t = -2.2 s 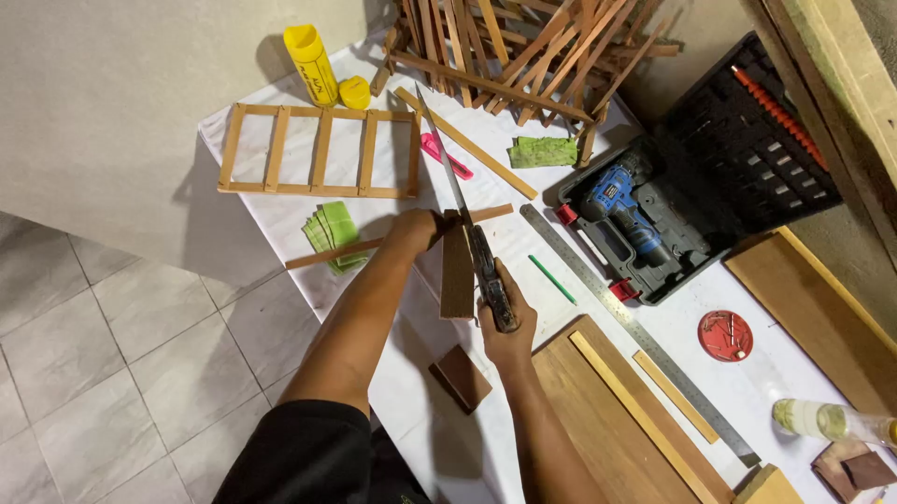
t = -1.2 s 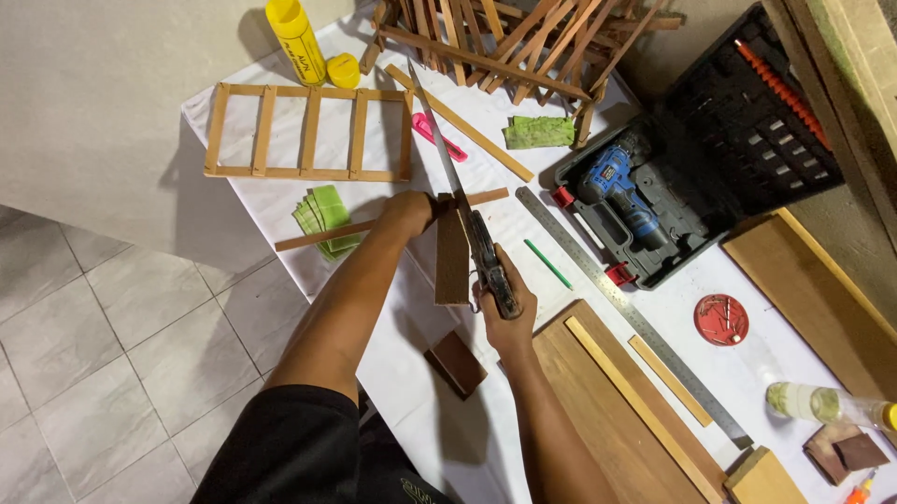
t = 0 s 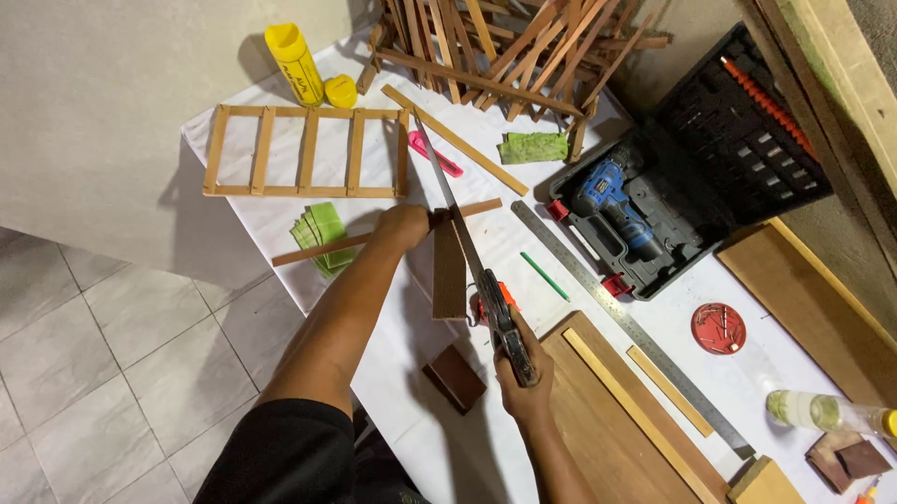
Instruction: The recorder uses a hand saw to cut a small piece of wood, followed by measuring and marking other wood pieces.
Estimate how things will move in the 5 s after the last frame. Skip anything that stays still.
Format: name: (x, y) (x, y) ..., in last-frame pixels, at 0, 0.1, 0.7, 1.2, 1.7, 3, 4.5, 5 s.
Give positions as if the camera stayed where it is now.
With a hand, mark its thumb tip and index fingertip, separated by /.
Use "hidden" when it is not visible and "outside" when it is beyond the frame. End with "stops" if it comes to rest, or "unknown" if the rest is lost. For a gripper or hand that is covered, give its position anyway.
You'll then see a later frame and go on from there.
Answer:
right hand: (504, 351)/(514, 307) (505, 355)/(514, 308) (506, 357)/(519, 314) (506, 359)/(519, 318) (510, 358)/(518, 314) (511, 379)/(520, 329) (497, 351)/(506, 307) (497, 363)/(509, 320)

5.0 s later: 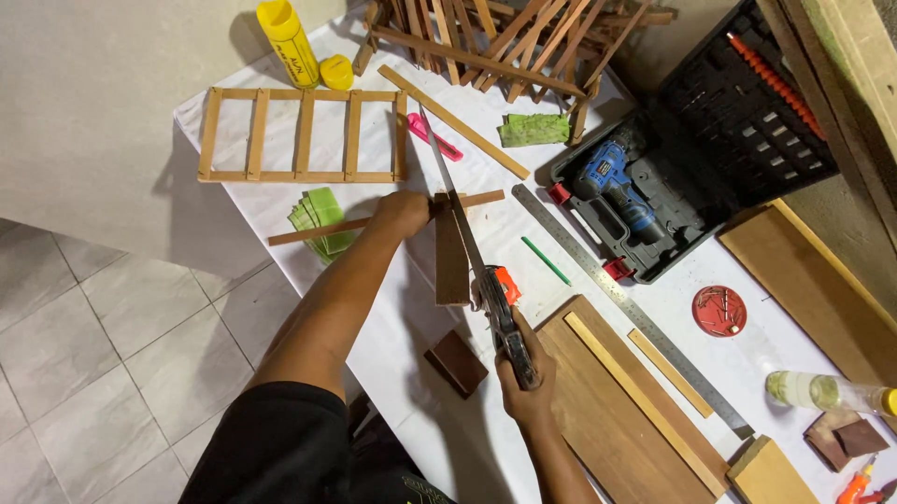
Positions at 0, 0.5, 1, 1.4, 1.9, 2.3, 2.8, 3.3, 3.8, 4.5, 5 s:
hand saw: (474, 258) (479, 256) (477, 260) (472, 240) (475, 247) (477, 240) (448, 234) (439, 204) (505, 190) (516, 182) (516, 190)
left hand: (431, 213)/(419, 220) (427, 213)/(421, 216) (437, 205)/(416, 211) (439, 201)/(420, 212) (430, 203)/(418, 210) (438, 199)/(416, 196) (421, 179)/(400, 151) (387, 174)/(388, 170) (462, 151)/(457, 154) (471, 156)/(471, 160) (464, 156)/(464, 153)
right hand: (503, 350)/(515, 308) (506, 345)/(516, 304) (511, 344)/(520, 300) (507, 336)/(518, 291) (505, 344)/(516, 300) (501, 341)/(517, 294) (475, 329)/(491, 293) (534, 278)/(557, 279) (589, 260)/(609, 259) (607, 241)/(630, 239) (603, 257)/(628, 251)

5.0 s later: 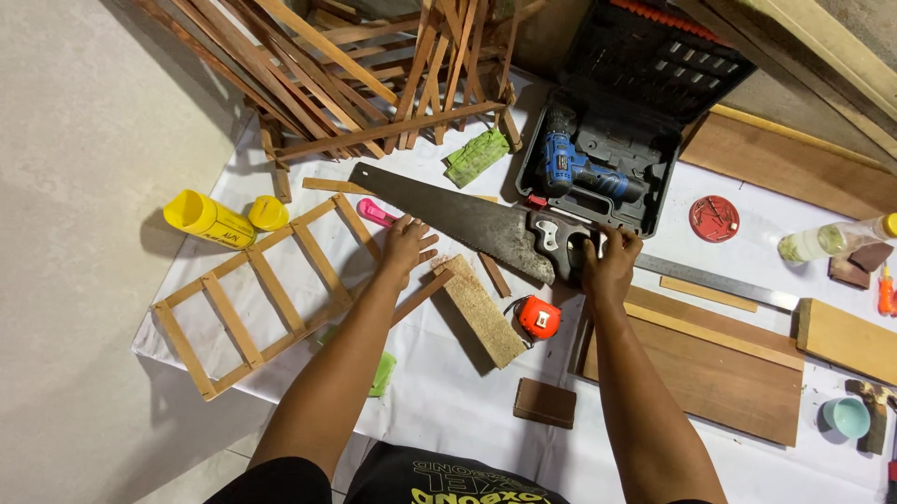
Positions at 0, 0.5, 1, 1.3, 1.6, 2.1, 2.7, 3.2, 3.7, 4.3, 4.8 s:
long reddish-brown wood strip: (392, 318) (392, 318) (372, 310) (377, 305) (372, 312) stops
short reddish-brown wood piece: (495, 274) (482, 269) (471, 265) (468, 269) (450, 273) (437, 263) (438, 268) (443, 259) (450, 264) (451, 266) (449, 272)
left hand: (418, 221)/(412, 215) (410, 285)/(396, 264) (412, 281)/(408, 266) (419, 285)/(414, 264) (438, 276)/(433, 239) (431, 236)/(432, 230) (440, 249)/(429, 234) (447, 249)/(428, 236) (443, 245)/(432, 242) (443, 248)/(441, 241) (436, 247)/(448, 240)
right hand: (586, 242)/(602, 226) (475, 276)/(477, 256) (478, 271)/(481, 263) (474, 279)/(481, 267) (464, 286)/(465, 268) (463, 282)/(454, 261) (444, 292)/(451, 271) (475, 282)/(471, 268) (483, 281)/(477, 272) (476, 285)/(474, 270) (468, 291)/(471, 284)

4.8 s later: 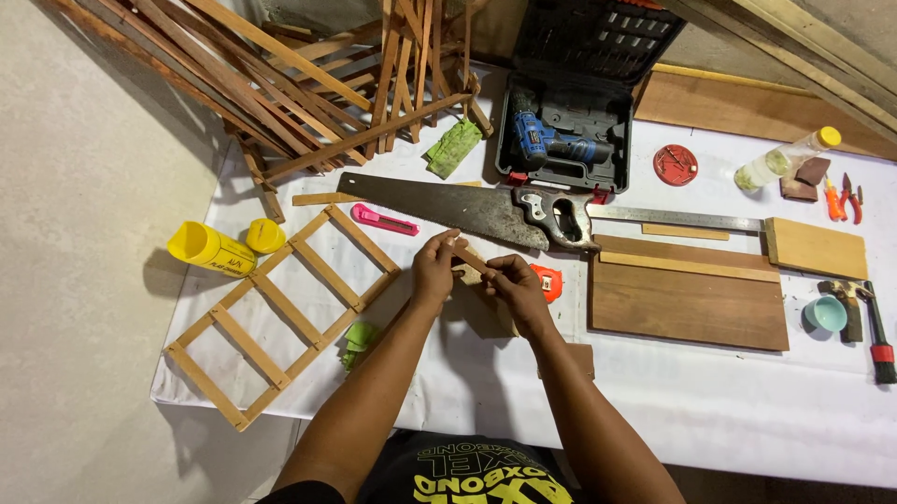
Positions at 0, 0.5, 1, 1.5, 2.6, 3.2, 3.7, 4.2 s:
short reddish-brown wood piece: (471, 259) (478, 272) (498, 275) (510, 278) (754, 301) (848, 332) (886, 375) outside
left hand: (451, 240)/(459, 232) (470, 272)/(467, 254) (480, 269)/(488, 254) (495, 280)/(503, 269) (733, 307)/(731, 290) (824, 333)/(819, 321) (864, 375)/(861, 365) outside
right hand: (489, 273)/(490, 268) (482, 285)/(491, 276) (509, 273)/(516, 259) (511, 286)/(514, 274) (763, 302)/(754, 293) (849, 338)/(848, 327) (886, 378)/(885, 369) outside

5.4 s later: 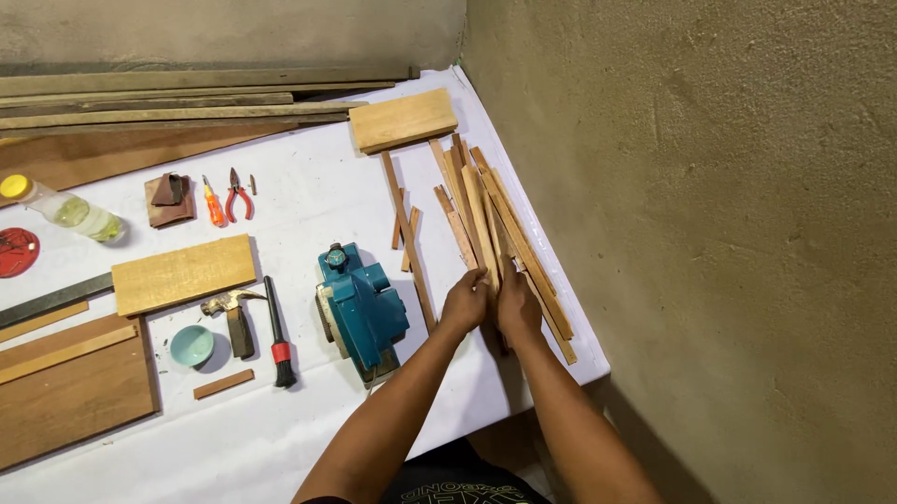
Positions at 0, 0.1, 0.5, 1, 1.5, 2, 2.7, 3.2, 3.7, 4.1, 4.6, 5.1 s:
long dark brown wood strip: hidden hidden hidden (464, 238) (468, 246) (453, 214) (456, 261) (449, 259) (449, 259) (449, 259) (447, 262) (447, 237)
bunch of light wood strips: (498, 238) (495, 236) (505, 238) (505, 238) (513, 250) (513, 250) (513, 250) (513, 250) (494, 246) (508, 247) (517, 256) (517, 256)
left hand: (485, 280)/(482, 270) (489, 277)/(484, 267) (491, 288)/(466, 261) (470, 282)/(457, 262) (468, 280)/(466, 274) (476, 275)/(468, 276) (455, 291)/(448, 271) (464, 288)/(448, 265) (492, 291)/(472, 260) (467, 294)/(451, 264) (465, 292)/(435, 254) (457, 270)/(451, 259)
right hand: (498, 291)/(507, 255) (499, 289)/(513, 254) (494, 295)/(496, 277) (505, 291)/(508, 270) (485, 289)/(491, 276) (478, 296)/(476, 284) (469, 311)/(471, 292) (501, 297)/(503, 280) (504, 295)/(517, 262) (496, 298)/(509, 272) (486, 305)/(487, 286) (467, 306)/(473, 282)

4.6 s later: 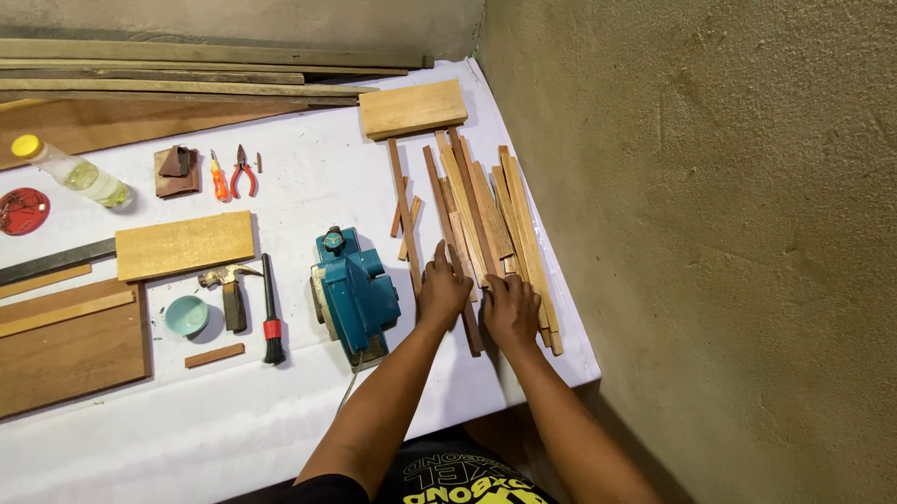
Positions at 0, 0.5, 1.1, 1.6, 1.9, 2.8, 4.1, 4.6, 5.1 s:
long dark brown wood strip: (450, 249) (452, 224) (453, 210) (442, 246) (444, 257) (436, 265) stops
flat pale wood slat: hidden hidden hidden (461, 253) (461, 253) (450, 238) (447, 234) (307, 251) (131, 287)
left hand: (466, 281)/(438, 240) (460, 258)/(455, 247) (463, 254)/(457, 241) (453, 279)/(438, 254) (449, 285)/(435, 265) (449, 257)/(448, 232) (439, 239)/(447, 233) (294, 259)/(299, 240) (110, 287)/(134, 292)
right hand: (486, 296)/(488, 277) (467, 295)/(474, 271) (477, 285)/(476, 268) (457, 315)/(465, 284) (440, 329)/(446, 304) (466, 277)/(469, 271) (446, 265)/(448, 254) (300, 281)/(299, 271) (92, 343)/(106, 318)

